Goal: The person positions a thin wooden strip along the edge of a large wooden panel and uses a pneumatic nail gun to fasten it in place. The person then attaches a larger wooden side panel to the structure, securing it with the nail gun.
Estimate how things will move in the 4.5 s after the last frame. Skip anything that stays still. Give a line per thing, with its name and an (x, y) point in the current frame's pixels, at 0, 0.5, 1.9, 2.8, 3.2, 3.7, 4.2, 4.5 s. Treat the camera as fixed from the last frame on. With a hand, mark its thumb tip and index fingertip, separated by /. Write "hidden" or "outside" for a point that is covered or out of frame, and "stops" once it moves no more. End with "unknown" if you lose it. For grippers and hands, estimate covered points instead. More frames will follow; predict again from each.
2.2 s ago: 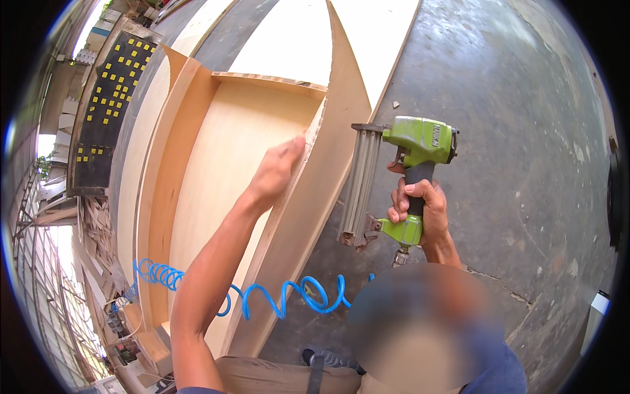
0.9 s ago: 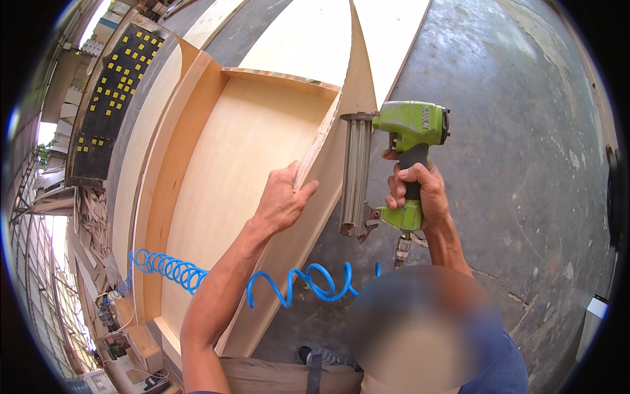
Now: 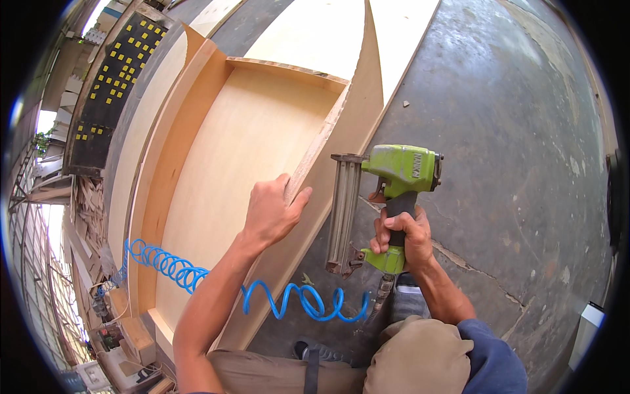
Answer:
green pneumatic nail gun: (394, 185) (389, 180) (361, 229) (361, 228) (361, 255) (341, 261) (343, 261) (347, 256)
blue coiled air hose: (248, 294) (244, 300) (196, 308) (196, 309) (189, 306) stops
left hand: (308, 189)/(291, 192) (307, 193)/(286, 204) (275, 252)/(268, 247) (274, 256)/(265, 248) (258, 288)/(253, 266) (256, 288)/(251, 272) stops
right hand: (391, 218)/(373, 199) (385, 215)/(370, 199) (353, 268)/(340, 245) (355, 264)/(343, 243) (352, 292)/(338, 272) (333, 298)/(321, 276) (335, 297)/(324, 276) (336, 292)/(326, 272)

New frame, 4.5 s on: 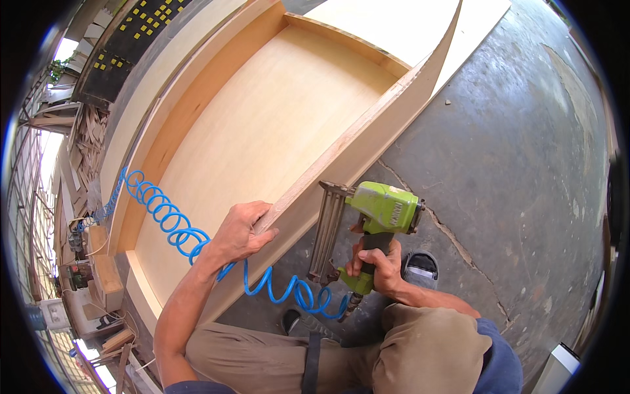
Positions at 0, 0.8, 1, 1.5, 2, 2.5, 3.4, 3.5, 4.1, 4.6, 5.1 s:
green pneumatic nail gun: (380, 218) (342, 248) (341, 250) (343, 248) (347, 244) (331, 269) (330, 264) (331, 265) (363, 243) (394, 224) (286, 392)
blue coiled air hose: (191, 241) (179, 250) (178, 253) (179, 252) (180, 251) (171, 270) (173, 269) (173, 269) (174, 269) (154, 246) (111, 275)
left hand: (275, 233)/(271, 218) (246, 260)/(236, 245) (250, 258)/(239, 244) (252, 257)/(237, 245) (251, 257)/(239, 244) (229, 282)/(221, 269) (231, 276)/(219, 269) (232, 276)/(220, 269) (237, 279)/(228, 268) (215, 291)/(210, 277) (160, 309)/(157, 307)
right hand: (363, 253)/(353, 231) (330, 284)/(323, 265) (330, 285)/(323, 268) (331, 280)/(326, 266) (336, 275)/(329, 253) (323, 298)/(319, 292) (319, 294)/(316, 291) (320, 294)/(318, 291) (355, 277)/(347, 253) (379, 264)/(371, 252) outside/(268, 388)

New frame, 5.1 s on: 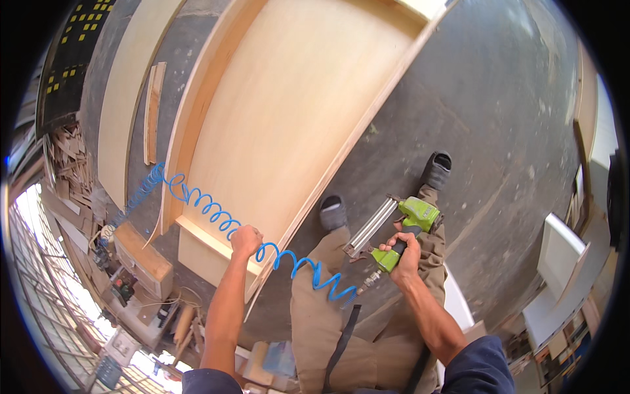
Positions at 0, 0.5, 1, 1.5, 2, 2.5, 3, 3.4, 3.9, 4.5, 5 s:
green pneumatic nail gun: (409, 221) (369, 264) (374, 262) (365, 245) (363, 241) (364, 238) (365, 240) (366, 238) (365, 235) stops
blue coiled air hose: (224, 223) (235, 255) (259, 257) (277, 258) (278, 269) (285, 274) (291, 276) (294, 281) (295, 282) (294, 279) (290, 274)
left hand: (261, 235)/(255, 237) (293, 198)/(291, 190) (299, 197)/(298, 188) (314, 209)/(305, 199) (312, 220)/(312, 210) (312, 230)/(312, 219) (317, 234)/(316, 221) (314, 236)/(314, 228) stops
right hand: (400, 231)/(396, 228) (362, 273)/(358, 265) (366, 267)/(363, 260) (357, 254)/(354, 247) (357, 251)/(352, 244) (357, 251)/(351, 241) (357, 252)/(353, 244) (358, 249)/(354, 242) (357, 246)/(355, 240) (356, 245)/(353, 238) (354, 242)/(351, 237)

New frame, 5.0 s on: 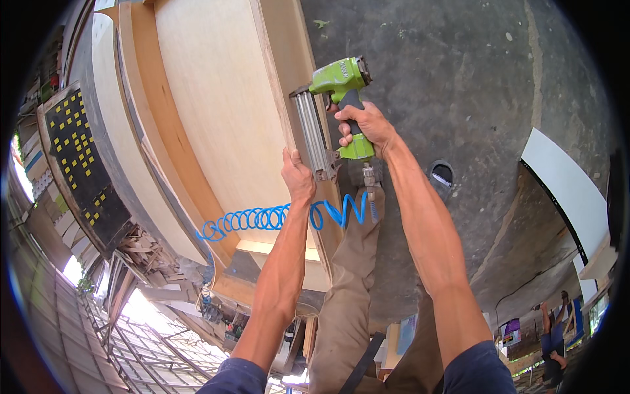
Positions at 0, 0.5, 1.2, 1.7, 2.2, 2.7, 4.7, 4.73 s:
green pneumatic nail gun: (340, 92) (344, 128) (341, 130) (355, 146) (356, 195) (354, 188) (346, 174) (346, 173)
blue coiled air hose: (268, 218) (264, 226) (261, 223) (260, 229) (277, 255) (282, 254) (285, 248) (285, 248)
left hand: (294, 148)/(299, 149) (292, 144)/(300, 151) (289, 144)/(298, 151) (285, 152)/(296, 154) (301, 196)/(306, 183) (313, 196)/(312, 189) (307, 195)/(314, 195) (308, 195)/(314, 195)
right hand: (339, 114)/(335, 112) (342, 153)/(335, 148) (338, 151)/(332, 148) (352, 165)/(344, 161) (355, 216)/(348, 210) (353, 208)/(346, 203) (343, 191)/(338, 187) (344, 191)/(339, 186)

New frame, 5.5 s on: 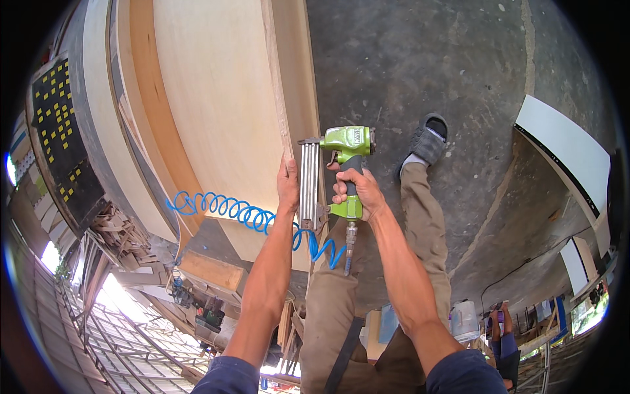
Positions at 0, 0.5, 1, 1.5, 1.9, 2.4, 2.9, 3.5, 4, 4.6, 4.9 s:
green pneumatic nail gun: (344, 153) (340, 142) (338, 142) (341, 138) (364, 186) (360, 200) (351, 194) (350, 185) (348, 181) (347, 177) (356, 190)
blue coiled air hose: (252, 216) (254, 215) (252, 213) (253, 213) (251, 241) (266, 248) (274, 247) stops
left hand: (291, 158)/(297, 150) (291, 158)/(304, 158) (289, 157)/(302, 160) (289, 158)/(301, 158) (290, 170)/(296, 160) (289, 184)/(297, 173) (304, 191)/(308, 176) (296, 187)/(313, 181) (300, 187)/(332, 186) (299, 187)/(321, 179) (310, 188)/(302, 178)
right hand: (341, 174)/(332, 168) (337, 164)/(329, 159) (336, 164)/(329, 159) (336, 158)/(330, 154) (360, 200)/(350, 193) (357, 215)/(347, 207) (347, 212)/(340, 204) (347, 204)/(340, 197) (343, 201)/(339, 194) (344, 196)/(338, 189) (351, 207)/(344, 198)

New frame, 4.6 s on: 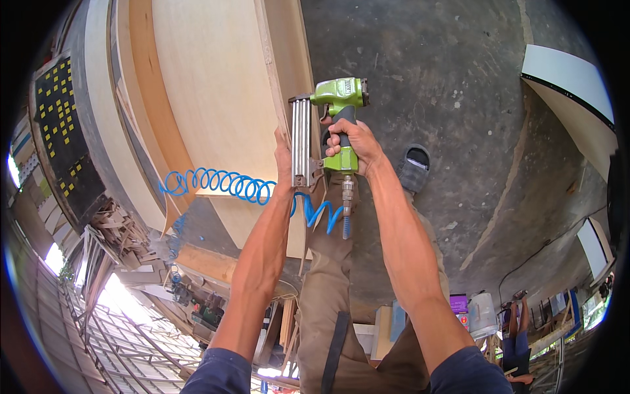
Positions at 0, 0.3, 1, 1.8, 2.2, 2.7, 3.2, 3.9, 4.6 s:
green pneumatic nail gun: (336, 106) (348, 122) (355, 165) (343, 153) (342, 151) (342, 152) (345, 150) (340, 182) (345, 179)
blue coiled air hose: (248, 188) (246, 194) (246, 215) (254, 214) (254, 213) (254, 214) (253, 213) (251, 224) (253, 223)
left hand: (281, 127)/(308, 121) (296, 132)/(288, 125) (282, 160)/(296, 157) (288, 160)/(318, 155) (294, 159)/(326, 160) (300, 163)/(324, 163) (313, 168)/(317, 161) (305, 186)/(307, 183) (307, 187)/(309, 183)
right hand: (333, 128)/(327, 123) (344, 142)/(335, 136) (352, 184)/(343, 176) (340, 175)/(332, 168) (340, 174)/(334, 168) (340, 176)/(334, 170) (340, 172)/(333, 166) (339, 201)/(331, 195) (340, 198)/(334, 193)

